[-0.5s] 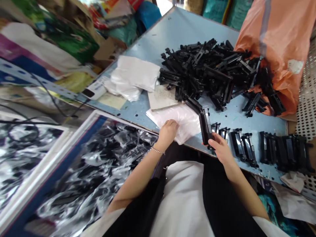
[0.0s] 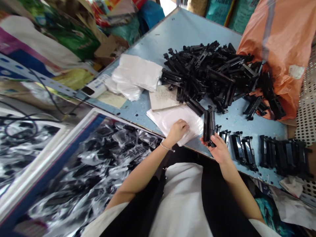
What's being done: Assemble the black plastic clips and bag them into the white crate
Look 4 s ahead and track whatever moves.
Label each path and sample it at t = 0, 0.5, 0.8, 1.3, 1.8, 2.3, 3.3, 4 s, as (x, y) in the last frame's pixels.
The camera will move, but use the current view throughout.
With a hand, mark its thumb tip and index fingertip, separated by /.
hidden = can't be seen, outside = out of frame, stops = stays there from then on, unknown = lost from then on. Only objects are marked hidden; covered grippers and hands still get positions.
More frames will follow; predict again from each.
black plastic clip pair: (209, 126) (201, 119) (203, 139) (186, 137) hidden hidden hidden hidden
black plastic clip pair: (218, 132) (218, 132) (218, 132) (218, 132) (212, 132) (218, 119) (155, 155) hidden
black plastic clip pair: (225, 138) (225, 138) (225, 138) (225, 138) (225, 138) (225, 138) (225, 138) (221, 146)
small clear plastic bag: hidden hidden hidden hidden hidden (180, 125) (155, 149) hidden
left hand: (188, 127)/(188, 130) (178, 127)/(181, 126) (179, 129)/(185, 118) (182, 158)/(191, 147) (164, 140)/(166, 139) (177, 122)/(175, 124) (156, 160)/(163, 153) (180, 132)/(178, 133)
right hand: (211, 136)/(208, 134) (201, 126)/(201, 127) (209, 143)/(201, 146) (189, 163)/(185, 145) (221, 126)/(213, 122) (222, 132)/(220, 125) (216, 147)/(206, 140) (230, 138)/(223, 133)

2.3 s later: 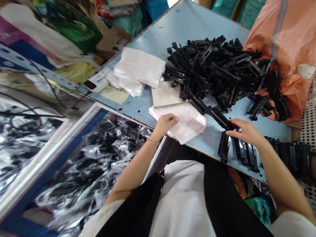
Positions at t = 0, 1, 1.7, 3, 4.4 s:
black plastic clip pair: (221, 119) (156, 154) hidden hidden hidden
black plastic clip pair: (224, 147) (224, 147) (223, 146) (200, 137) hidden
black plastic clip pair: (240, 150) (240, 150) (240, 150) (240, 150) (235, 143)
small clear plastic bag: (182, 123) (156, 147) hidden hidden hidden
small clear plastic bag: hidden hidden (183, 124) (194, 129) hidden
left hand: (178, 120)/(176, 122) (157, 158)/(164, 151) (181, 130)/(179, 132) (185, 141)/(199, 131) (188, 130)/(190, 132)
right hand: (225, 133)/(223, 124) (218, 147)/(208, 140) (232, 138)/(225, 133) (203, 137)/(194, 146) (234, 153)/(238, 142)

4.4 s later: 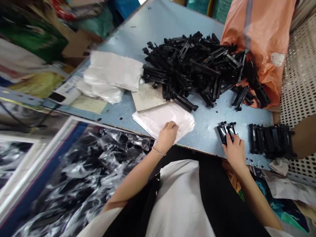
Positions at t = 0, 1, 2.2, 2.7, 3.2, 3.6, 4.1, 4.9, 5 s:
black plastic clip pair: (223, 134) (205, 128) hidden hidden hidden hidden hidden hidden hidden
black plastic clip pair: (233, 132) (233, 132) (233, 132) (233, 132) (230, 130) (227, 131) (220, 129) (210, 125) (201, 124)
left hand: (177, 128)/(179, 130) (163, 125)/(168, 123) (112, 166)/(115, 164) unknown
right hand: (224, 143)/(227, 133) (207, 138)/(211, 129) (190, 136)/(190, 133) (192, 138)/(193, 134) (219, 137)/(224, 124) (222, 138)/(229, 128) (212, 132)/(215, 123) (212, 137)/(207, 134) (204, 137)/(199, 133)

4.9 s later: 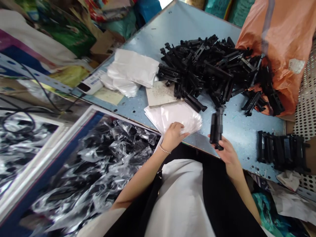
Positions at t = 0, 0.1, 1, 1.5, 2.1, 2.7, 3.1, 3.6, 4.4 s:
black plastic clip pair: (217, 128) (208, 126) (209, 127) (193, 127) (12, 214) hidden hidden hidden hidden
small clear plastic bag: (185, 122) (186, 122) (188, 123) (191, 122) (6, 214) hidden hidden hidden hidden
left hand: (185, 130)/(183, 130) (185, 130)/(184, 131) (178, 125)/(185, 119) (193, 149)/(201, 138) (52, 202)/(58, 199) (98, 184)/(95, 187) (178, 123)/(185, 117) (240, 106)/(241, 102) (236, 117)/(230, 116)
right hand: (219, 140)/(213, 136) (211, 138)/(206, 134) (210, 141)/(206, 138) (188, 151)/(189, 136) (189, 147)/(188, 143) (192, 147)/(191, 144) (207, 140)/(204, 139) (228, 135)/(230, 124) (238, 127)/(229, 130)

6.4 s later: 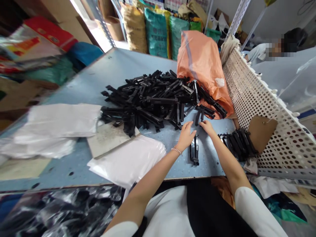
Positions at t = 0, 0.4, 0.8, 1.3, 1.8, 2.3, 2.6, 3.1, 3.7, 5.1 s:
black plastic clip pair: (199, 117) (193, 137) (181, 146) (177, 141) (187, 153) (194, 153) stops
black plastic clip pair: (208, 112) (208, 112) (208, 112) (208, 112) (206, 111) (188, 129) (181, 140) (173, 143) (183, 155) (183, 155)
black plastic clip pair: hidden hidden hidden hidden hidden hidden hidden hidden (208, 121) (172, 141)
left hand: (195, 131)/(192, 122) (193, 130)/(195, 134) (184, 139)/(184, 132) (176, 130)/(174, 128) (184, 146)/(182, 137) (190, 131)/(186, 122) (185, 137)/(181, 125) (175, 140)/(174, 135) (187, 140)/(185, 131) (173, 134)/(168, 125)
right hand: (200, 124)/(201, 126) (181, 153)/(184, 152) (189, 139)/(191, 137) (177, 162)/(181, 160) (208, 113)/(210, 110) (199, 134)/(196, 137) (190, 127)/(190, 133) (187, 139)/(186, 140) (208, 127)/(204, 131) (175, 156)/(177, 158)

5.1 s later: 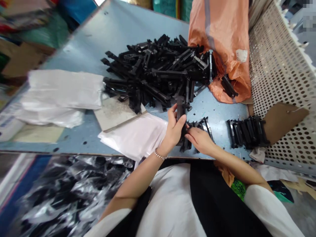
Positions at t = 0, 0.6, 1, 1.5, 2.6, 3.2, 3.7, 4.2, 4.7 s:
black plastic clip pair: (206, 130) (206, 130) (206, 130) (206, 130) (206, 130) (206, 130) (208, 131) (213, 128) (213, 128)
black plastic clip pair: (182, 122) (186, 137) stops
black plastic clip pair: (229, 86) (235, 83) (209, 112) (184, 129) (183, 138) (168, 133) (175, 132) (174, 145) (98, 162)
small clear plastic bag: hidden hidden hidden hidden hidden hidden hidden (152, 136) (142, 143)
left hand: (183, 114)/(177, 104) (182, 130)/(179, 121) (211, 119)/(192, 100) (195, 132)/(184, 117) (194, 128)/(186, 118) (172, 129)/(170, 122) (177, 127)/(174, 120) (161, 143)/(159, 136) (136, 137)/(137, 141)
right hand: (183, 138)/(185, 140) (230, 93)/(230, 93) (205, 129)/(203, 127) (196, 118)/(194, 118) (194, 116)/(197, 127) (187, 116)/(187, 122) (209, 133)/(207, 121) (186, 149)/(186, 146) (156, 148)/(154, 145)

